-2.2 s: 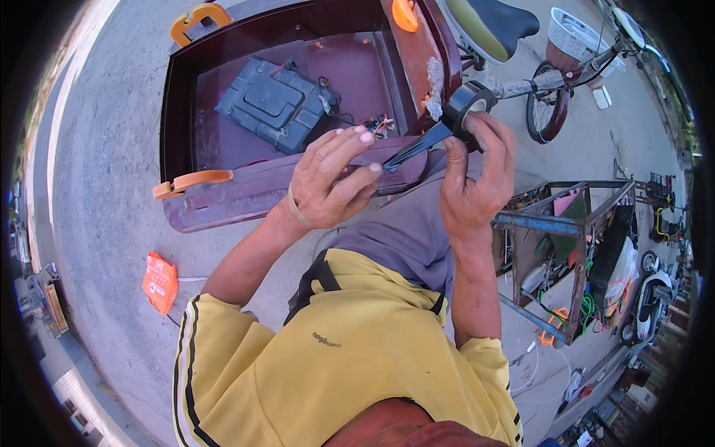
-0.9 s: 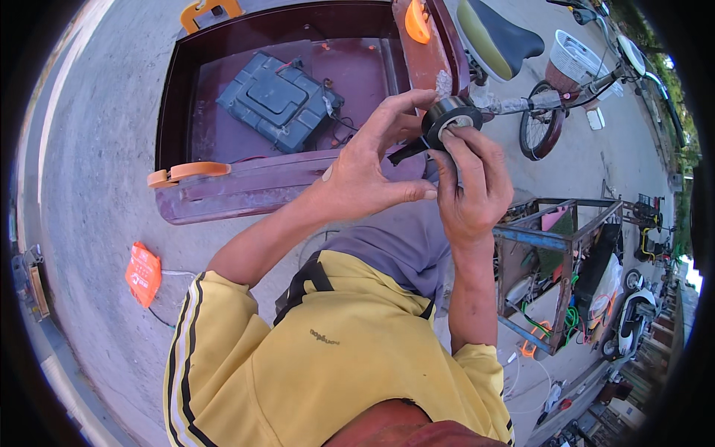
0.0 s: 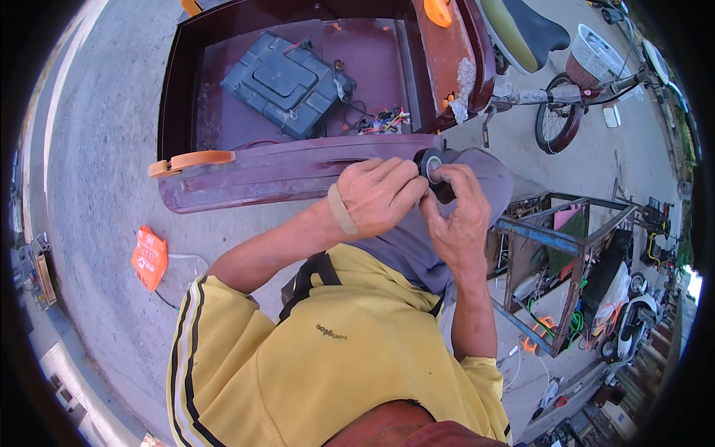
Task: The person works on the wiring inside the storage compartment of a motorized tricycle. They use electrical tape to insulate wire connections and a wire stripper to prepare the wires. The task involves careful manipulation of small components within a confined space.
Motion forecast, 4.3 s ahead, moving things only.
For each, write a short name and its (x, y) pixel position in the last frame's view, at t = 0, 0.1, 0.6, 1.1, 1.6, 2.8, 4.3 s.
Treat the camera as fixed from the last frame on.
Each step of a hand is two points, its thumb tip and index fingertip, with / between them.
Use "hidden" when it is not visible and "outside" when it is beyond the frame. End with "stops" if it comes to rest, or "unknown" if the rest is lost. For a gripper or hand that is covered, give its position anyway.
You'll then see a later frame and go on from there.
black electrical tape roll: (433, 170) (428, 172) (417, 158) (408, 161) stops
strip of black electrical tape: (394, 143) (391, 142) (377, 140) (395, 82) (392, 102) (397, 105) (402, 108)
left hand: (405, 195)/(416, 184) (406, 198)/(415, 187) (386, 140)/(390, 132) (398, 94)/(397, 79) (396, 113)/(391, 99) (398, 111)/(399, 103) (394, 108)/(400, 106)
right hand: (432, 190)/(440, 175) (432, 193)/(436, 183) (416, 173)/(424, 165) (410, 112)/(414, 103) (405, 111)/(407, 108) (405, 116)/(408, 115) (406, 118)/(411, 117)

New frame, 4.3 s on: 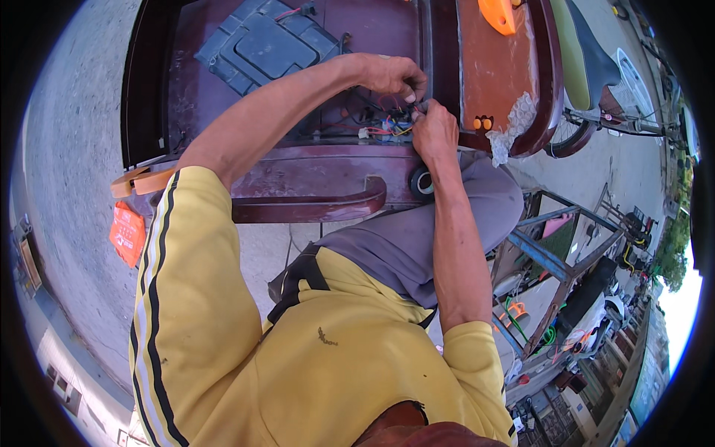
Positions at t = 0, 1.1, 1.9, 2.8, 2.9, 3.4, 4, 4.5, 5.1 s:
strip of black electrical tape: (416, 102) (415, 90) (417, 77) (423, 95) (423, 95) (423, 95) (421, 109) (418, 115) (416, 119)
left hand: (407, 100)/(414, 98) (415, 84)/(418, 81) (419, 79)/(417, 71) (417, 107)/(430, 99) (417, 107)/(430, 99) (417, 107)/(429, 95) (417, 111)/(418, 104) (409, 116)/(415, 112) (412, 117)/(414, 112)
right hand: (419, 114)/(424, 112) (417, 103)/(425, 106) (425, 109)/(440, 94) (423, 118)/(429, 118) stops

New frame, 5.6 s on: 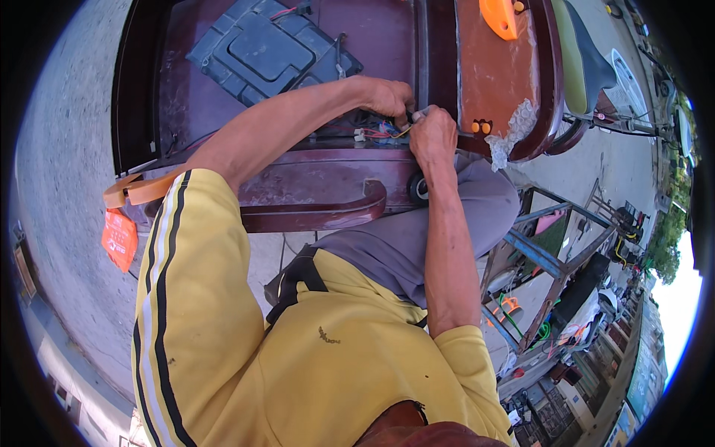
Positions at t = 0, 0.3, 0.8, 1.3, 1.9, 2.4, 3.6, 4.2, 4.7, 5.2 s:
left hand: (401, 129)/(408, 120) (409, 114)/(410, 109) (415, 101)/(409, 104) (416, 104)/(416, 103) (414, 105)/(413, 100) (409, 115)/(408, 110) (410, 111)/(410, 107) (413, 105)/(409, 104) (411, 110)/(409, 107) (405, 118)/(408, 114)

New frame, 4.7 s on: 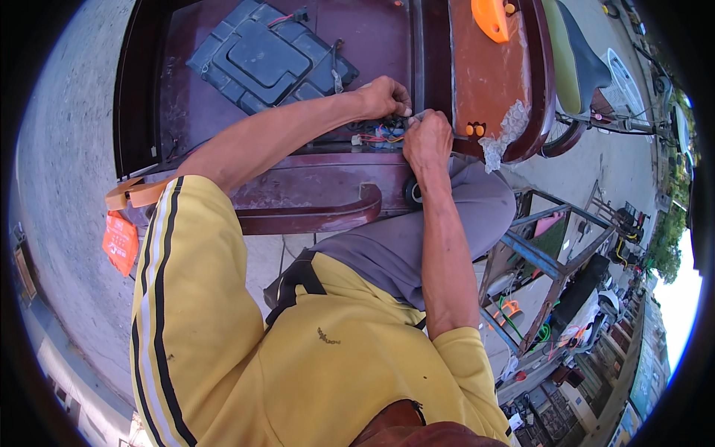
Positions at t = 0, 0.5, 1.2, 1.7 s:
left hand: (407, 113)/(404, 111) (401, 122)/(404, 118) (390, 126)/(404, 127) (399, 125)/(406, 127)

